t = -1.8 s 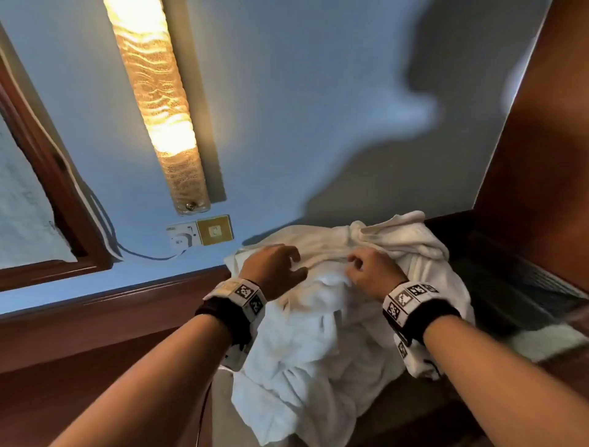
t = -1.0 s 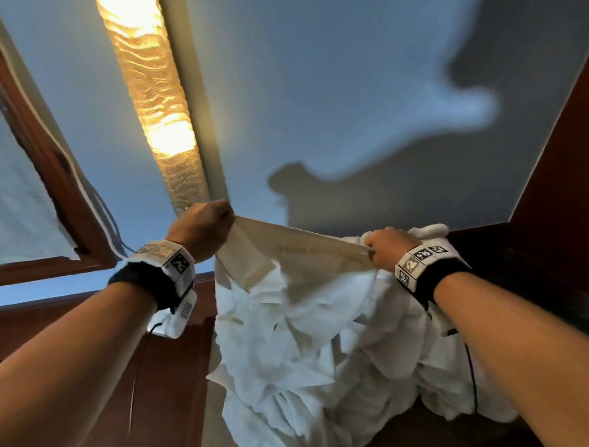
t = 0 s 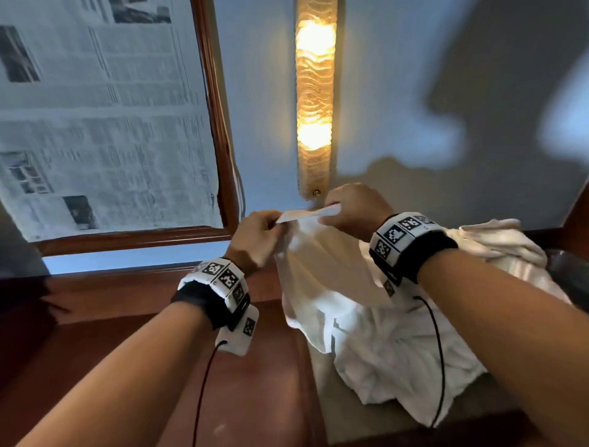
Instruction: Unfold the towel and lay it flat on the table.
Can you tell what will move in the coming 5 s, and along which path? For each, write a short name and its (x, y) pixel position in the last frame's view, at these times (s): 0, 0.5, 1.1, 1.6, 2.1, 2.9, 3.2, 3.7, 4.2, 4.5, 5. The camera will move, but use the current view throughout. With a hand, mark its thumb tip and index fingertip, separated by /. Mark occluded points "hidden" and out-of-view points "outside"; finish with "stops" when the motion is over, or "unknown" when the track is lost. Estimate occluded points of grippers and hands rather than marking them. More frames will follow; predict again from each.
white towel: (336, 286) (337, 304) (391, 292) (409, 287) (434, 306) (300, 391) outside outside outside outside outside
left hand: (290, 220)/(291, 236) (295, 221)/(293, 241) (359, 205)/(342, 236) (371, 185)/(364, 219) (405, 192)/(404, 218) (275, 233)/(295, 251) (204, 246)/(208, 277) (39, 292)/(39, 328) (86, 304)/(97, 337) (52, 312)/(62, 348) (95, 365)/(86, 405)
right hand: (321, 219)/(332, 221) (316, 237)/(330, 245) (378, 202)/(389, 216) (442, 235)/(453, 245) (417, 215)/(436, 223) (302, 254)/(323, 266) (220, 327)/(229, 336) (181, 383)/(184, 386) (155, 411)/(163, 409) (226, 420)/(234, 432) (137, 403)/(148, 405)

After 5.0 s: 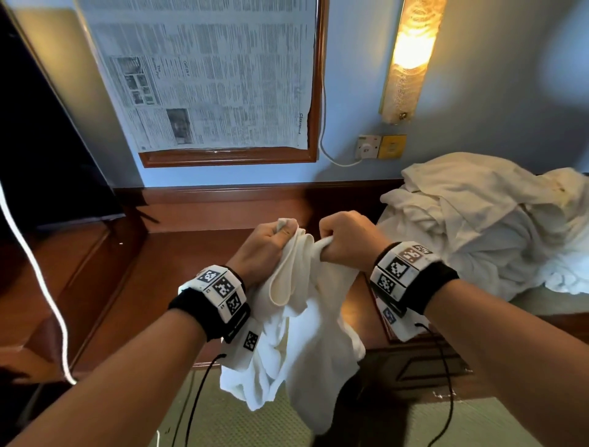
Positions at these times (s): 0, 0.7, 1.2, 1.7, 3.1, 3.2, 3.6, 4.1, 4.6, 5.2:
white towel: (294, 332) (297, 331) (302, 325) (298, 303) (327, 321) (330, 319) (299, 309) (278, 312) (261, 331) (266, 318)
left hand: (295, 218)/(295, 244) (285, 230)/(287, 242) (261, 180)/(269, 172) (283, 161)/(292, 153) (327, 187)/(321, 205) (321, 182)/(324, 200) (247, 183)/(251, 188) (200, 174)/(210, 193) (296, 218)/(294, 226) (240, 191)/(238, 209)
right hand: (318, 251)/(333, 250) (343, 207)/(344, 203) (306, 170)/(297, 157) (293, 144)/(282, 143) (324, 187)/(324, 194) (332, 209)/(322, 223) (343, 279)/(351, 289) (393, 307)/(389, 308) (288, 243)/(293, 245) (367, 377)/(375, 389)

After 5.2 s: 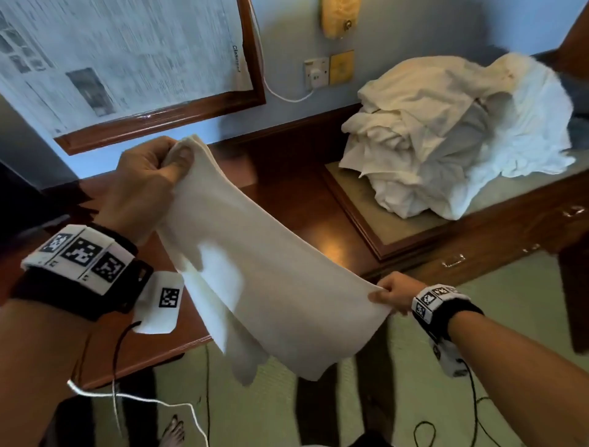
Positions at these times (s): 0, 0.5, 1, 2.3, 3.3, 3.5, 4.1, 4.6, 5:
white towel: (262, 272) (289, 279) (292, 269) (288, 276) (321, 230) (328, 232) (300, 261) (273, 320) (253, 307)
left hand: (192, 142)/(197, 164) (253, 147)/(258, 162) (267, 150)/(267, 140) (275, 190)/(277, 185) (274, 271)/(261, 276) (260, 267)/(254, 276) (174, 255)/(174, 257) (115, 327)/(121, 325) (71, 329)/(87, 322)
right hand: (369, 296)/(379, 304) (360, 248)/(354, 232) (282, 140)/(278, 146) (294, 213)/(281, 219) (333, 112)/(326, 112) (346, 115)/(342, 116) (345, 177)/(344, 179) (385, 233)/(380, 233) (386, 218)/(380, 216)

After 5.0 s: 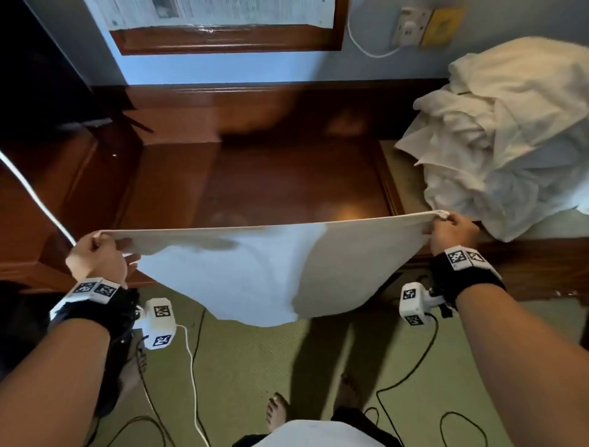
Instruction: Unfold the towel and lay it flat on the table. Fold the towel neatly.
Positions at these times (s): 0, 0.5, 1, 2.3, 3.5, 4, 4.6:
white towel: (271, 267) (268, 218) (269, 183) (274, 197) (273, 193) (272, 195) (269, 199)
left hand: (97, 234)/(112, 232) (92, 161)/(93, 150) (163, 110)/(162, 114) (246, 210)/(234, 191) (250, 229)/(234, 214) (248, 255)/(235, 239) (249, 250)/(233, 235)
right hand: (439, 219)/(431, 215) (432, 155)/(436, 137) (372, 119)/(374, 109) (327, 202)/(339, 185) (320, 224)/(333, 205) (332, 243)/(344, 224) (387, 253)/(395, 257)

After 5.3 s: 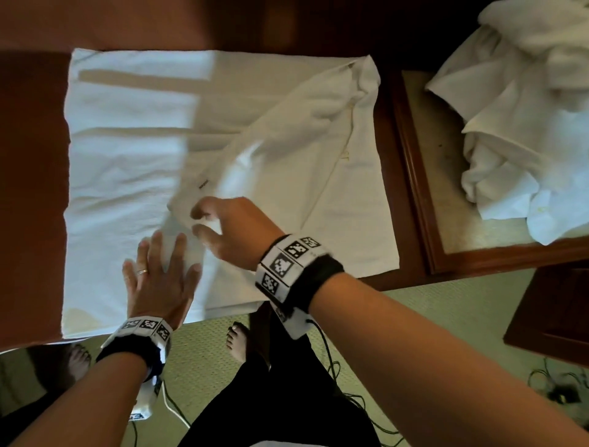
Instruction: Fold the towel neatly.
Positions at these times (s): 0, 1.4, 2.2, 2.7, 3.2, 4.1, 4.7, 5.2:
white towel: (225, 184) (217, 183) (219, 189) (247, 200) (242, 195) (246, 183) (243, 180) (249, 202)
left hand: (196, 268)/(181, 241) (195, 276)/(174, 244) (193, 281)/(173, 245) (201, 291)/(182, 261) (223, 314)/(217, 311) (185, 280)/(156, 239) (198, 351)/(189, 277) (137, 326)/(142, 318)
right hand: (198, 226)/(198, 219) (223, 222)/(233, 210) (330, 229)/(332, 235) (410, 275)/(412, 288) (402, 275)/(411, 263) (323, 252)/(337, 216) (329, 309)/(331, 249) (385, 287)/(376, 277)

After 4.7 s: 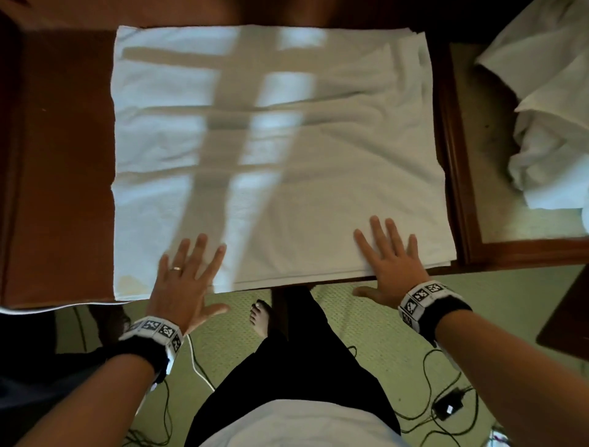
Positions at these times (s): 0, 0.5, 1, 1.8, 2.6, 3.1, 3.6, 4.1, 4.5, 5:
white towel: (276, 157) (281, 169) (277, 201) (276, 152) (281, 163) (281, 163) (281, 163) (281, 163) (281, 163) (289, 169)
left hand: (227, 320)/(221, 251) (174, 292)/(179, 285) (140, 290)/(147, 305) (145, 151)/(155, 154) (230, 239)/(217, 199) (241, 242)/(225, 200) (223, 218)/(214, 176) (205, 145)/(195, 129) (222, 75)/(215, 62) (226, 78)/(224, 67)
right hand: (355, 290)/(360, 232) (414, 272)/(405, 262) (429, 290)/(429, 285) (410, 134)/(400, 131) (316, 210)/(330, 181) (376, 196)/(391, 168) (346, 205)/(364, 174) (363, 163)/(370, 151) (384, 86)/(379, 73) (389, 82)/(386, 68)

